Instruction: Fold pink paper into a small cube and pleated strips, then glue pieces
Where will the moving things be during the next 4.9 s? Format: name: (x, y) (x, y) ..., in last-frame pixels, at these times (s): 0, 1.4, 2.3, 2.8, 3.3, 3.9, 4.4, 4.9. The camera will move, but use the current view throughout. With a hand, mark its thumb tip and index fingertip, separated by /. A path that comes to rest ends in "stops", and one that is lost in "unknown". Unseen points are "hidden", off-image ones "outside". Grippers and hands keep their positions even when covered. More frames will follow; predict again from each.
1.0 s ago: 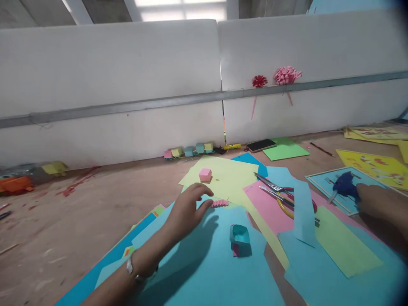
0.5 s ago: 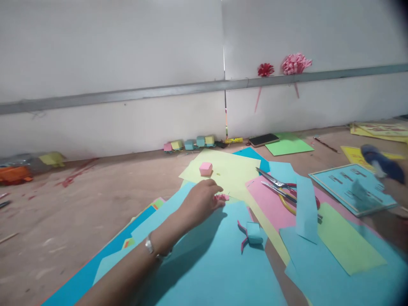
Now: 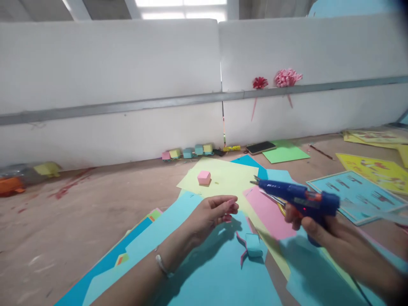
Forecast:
blue hot glue gun: hidden (285, 222) (349, 197) (360, 199) stops
pink pleated paper strip: (229, 213) (230, 217) (242, 215) (259, 224) (280, 238) (263, 239) hidden hidden
small light blue paper box: (253, 245) (253, 245) (253, 245) (253, 245) (253, 241) (253, 237) (257, 238) (263, 245)
left hand: (235, 201)/(238, 200) (241, 209)/(237, 207) (248, 204)/(248, 209) (256, 214)/(254, 221) (242, 246)/(255, 230) (247, 244)/(256, 222) (248, 248)/(255, 221) (253, 253)/(257, 223)

